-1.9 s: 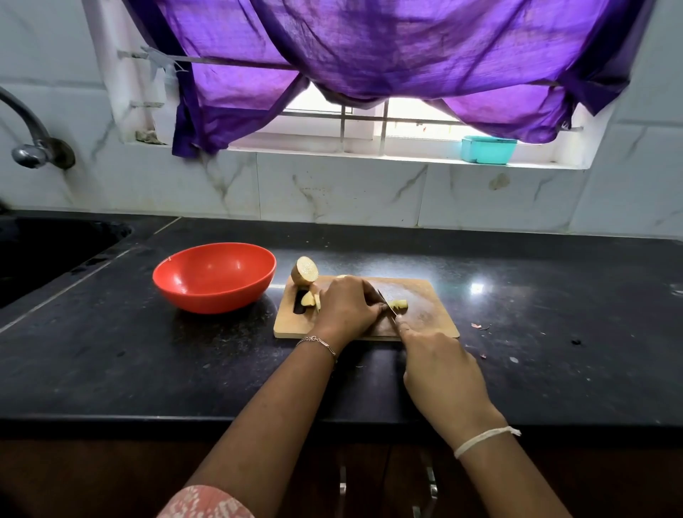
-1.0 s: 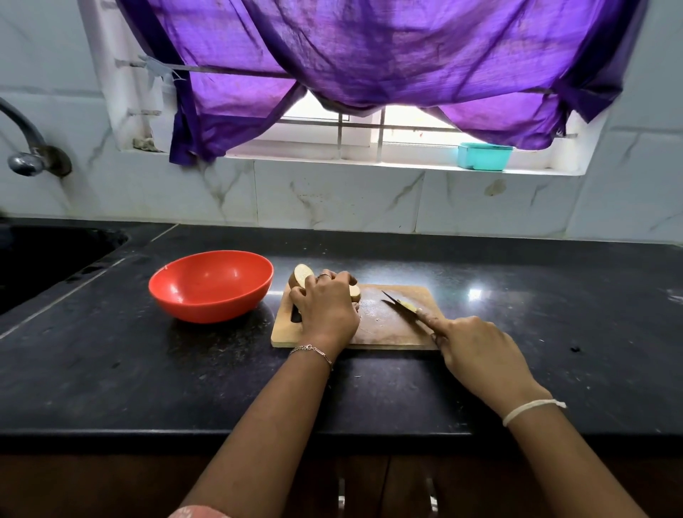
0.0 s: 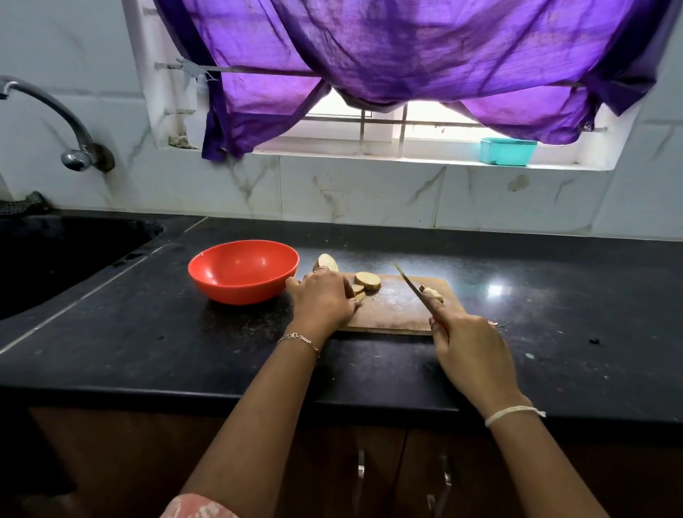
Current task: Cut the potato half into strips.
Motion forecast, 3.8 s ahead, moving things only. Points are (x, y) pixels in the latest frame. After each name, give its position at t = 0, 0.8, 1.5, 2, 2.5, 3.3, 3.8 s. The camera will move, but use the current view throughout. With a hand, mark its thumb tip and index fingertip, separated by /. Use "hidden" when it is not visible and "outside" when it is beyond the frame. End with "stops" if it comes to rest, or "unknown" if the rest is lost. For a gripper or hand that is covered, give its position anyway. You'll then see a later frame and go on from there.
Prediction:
red-handled knife: (423, 298) (428, 306) (425, 309) (428, 305) (415, 306) (418, 308) (411, 307)
small potato wedge: (357, 298) (411, 300) (413, 301) (413, 300) (412, 301) (406, 303) (404, 303)
left hand: (361, 294)/(353, 291) (413, 291)/(404, 291) (414, 295)/(408, 292) (414, 295)/(406, 296) (414, 296)/(406, 296) (402, 297)/(401, 296) (403, 296)/(401, 296)
right hand: (433, 316)/(419, 279) (445, 326)/(429, 288) (449, 329)/(427, 295) (446, 332)/(430, 288) (440, 326)/(419, 289) (439, 333)/(420, 289) (437, 328)/(414, 290)

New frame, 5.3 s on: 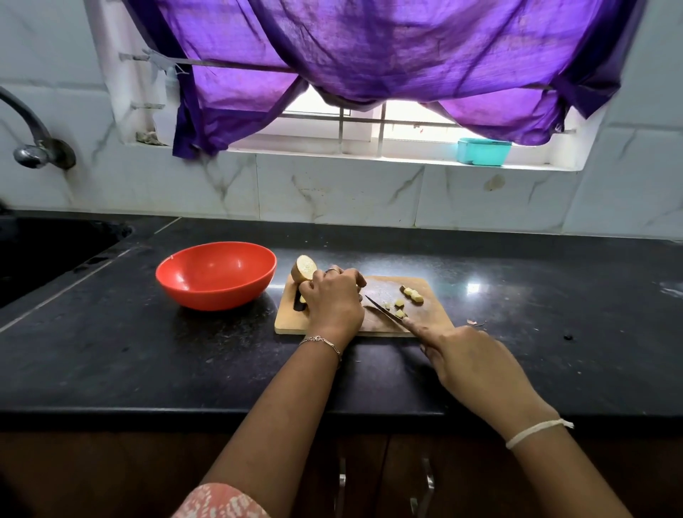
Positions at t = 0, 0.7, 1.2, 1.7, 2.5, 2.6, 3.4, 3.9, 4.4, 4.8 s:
red-handled knife: (395, 318) (422, 295) (387, 299) (396, 300) (413, 311) (411, 312) (404, 313) (404, 306) stops
small potato wedge: (318, 299) (318, 299) (318, 299) (330, 303) (383, 303) stops
left hand: (353, 290)/(362, 279) (355, 291)/(348, 271) (304, 296)/(315, 281) (338, 311)/(338, 283) (377, 299)/(378, 287) (383, 299)/(381, 289) (389, 300)/(387, 291) (392, 299)/(386, 291) stops
right hand: (422, 333)/(398, 303) (434, 308)/(417, 282) (394, 314)/(391, 292) (403, 314)/(400, 296) (427, 327)/(410, 290) (426, 327)/(408, 290) (429, 331)/(406, 294) (427, 332)/(405, 290) (428, 335)/(407, 293) (430, 331)/(408, 286)

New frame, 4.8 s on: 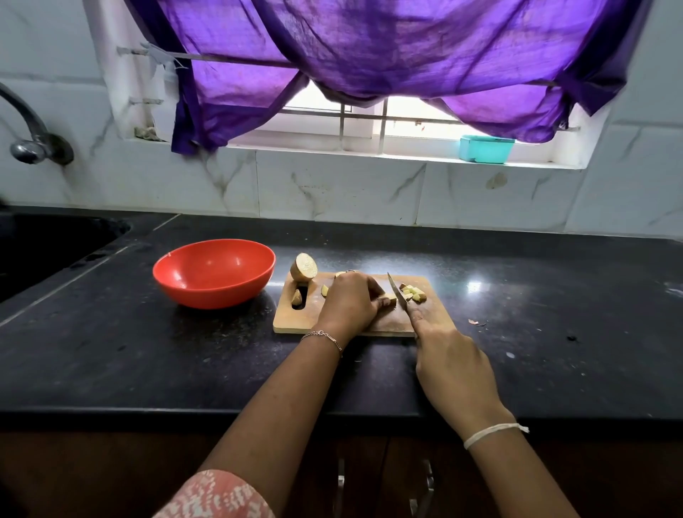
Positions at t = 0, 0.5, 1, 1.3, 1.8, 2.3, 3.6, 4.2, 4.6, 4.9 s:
red-handled knife: (403, 303) (396, 307) (398, 305) (393, 307) (396, 305) (391, 301) (397, 318) (418, 299) (419, 294) (426, 299)
left hand: (391, 297)/(382, 290) (384, 296)/(383, 288) (382, 294)/(379, 288) (382, 295)/(380, 288) (386, 295)/(379, 293) (383, 296)/(379, 293) (356, 282)/(367, 273) (365, 282)/(366, 274) (374, 292)/(380, 290) (370, 277)/(372, 272)
right hand: (431, 331)/(409, 285) (427, 327)/(401, 288) (428, 333)/(404, 287) (423, 330)/(398, 287) (421, 330)/(401, 285) (417, 329)/(397, 287) (407, 323)/(406, 310) (425, 304)/(426, 302) (422, 301)/(431, 303) (429, 302)/(429, 309)

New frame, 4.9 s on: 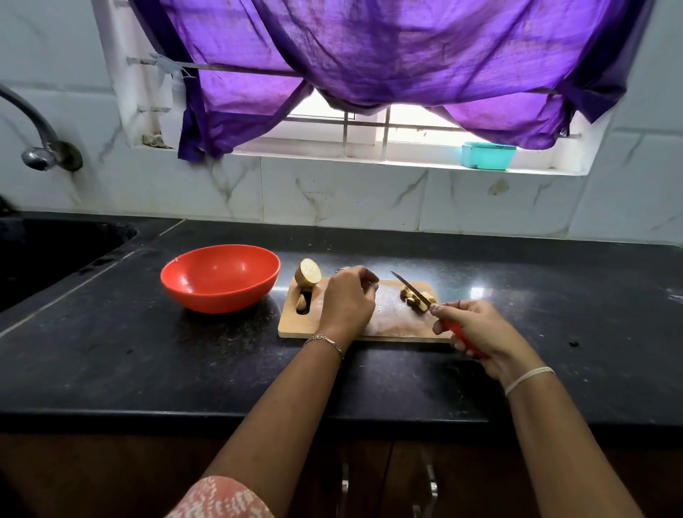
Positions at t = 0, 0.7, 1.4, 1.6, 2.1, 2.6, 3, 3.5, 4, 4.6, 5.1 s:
red-handled knife: (429, 304) (393, 307) (394, 309) (397, 308) (414, 303) (420, 308) (419, 313) (417, 317) (413, 319) (404, 309) (402, 313)
small potato wedge: (301, 303) hidden hidden (325, 293) (381, 308) (388, 316) (396, 312) stops
left hand: (374, 282)/(375, 278) (293, 291)/(298, 278) (303, 285)/(298, 280) (324, 288)/(322, 281) (386, 302)/(373, 303) (385, 317)/(388, 294) (400, 305)/(395, 282) (403, 306)/(393, 294) stops
right hand: (432, 308)/(432, 315) (392, 322)/(400, 306) (392, 325)/(400, 310) (393, 323)/(405, 306) (419, 316)/(416, 302) (430, 328)/(422, 298) (429, 330)/(422, 296) (425, 335)/(415, 301) (423, 337)/(411, 307) (426, 336)/(409, 295) (424, 336)/(404, 305)

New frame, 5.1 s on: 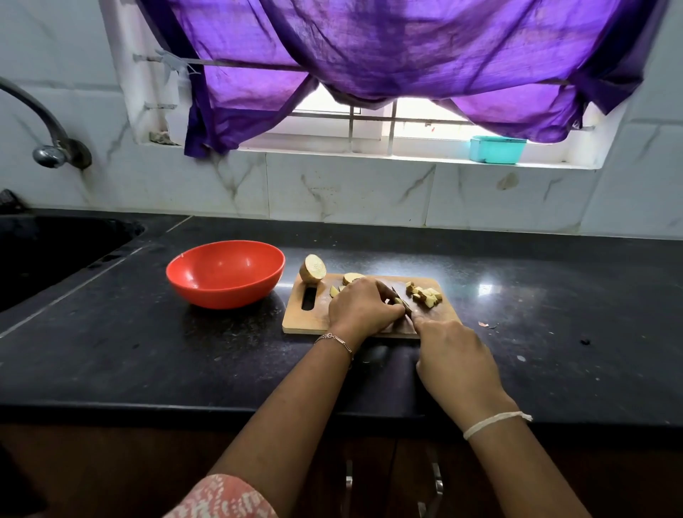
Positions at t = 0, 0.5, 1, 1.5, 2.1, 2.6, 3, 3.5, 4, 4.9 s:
red-handled knife: (407, 309) (426, 320) (441, 297) (445, 303) (435, 311) (429, 316) (422, 315) (417, 308) (408, 312) (405, 309)
left hand: (405, 301)/(399, 295) (402, 295)/(394, 285) (395, 289)/(383, 288) (405, 290)/(391, 289) (417, 295)/(405, 294) (407, 296)/(397, 295) (404, 296)/(396, 297) (404, 294)/(391, 295) stops
right hand: (430, 332)/(409, 301) (446, 339)/(421, 309) (444, 316)/(442, 279) (450, 320)/(447, 288) (443, 331)/(431, 299) (440, 335)/(426, 309) (436, 334)/(417, 305) (436, 332)/(421, 292) (434, 334)/(413, 295) (428, 333)/(410, 291)

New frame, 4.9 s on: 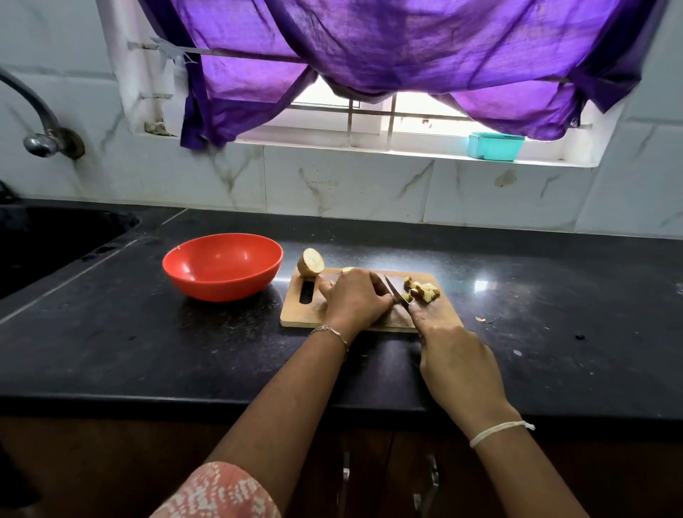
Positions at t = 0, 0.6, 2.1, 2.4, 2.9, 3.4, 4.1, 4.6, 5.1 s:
red-handled knife: (403, 303) (403, 306) (422, 301) (421, 299) (422, 300) (412, 302) (413, 303) (407, 307) (416, 303)
thin potato strip: hidden hidden (367, 291) (370, 292) (389, 298) (397, 298) stops
left hand: (398, 289)/(388, 293) (394, 288)/(388, 292) (365, 281)/(368, 278) (359, 279)/(375, 278) (395, 280)/(384, 274) (398, 289)/(383, 291) stops
right hand: (427, 327)/(409, 285) (429, 330)/(409, 294) (432, 315)/(420, 282) (433, 315)/(425, 280) (433, 319)/(425, 283) (434, 327)/(415, 288) (433, 329)/(414, 288) (429, 333)/(410, 293) (441, 333)/(421, 287)

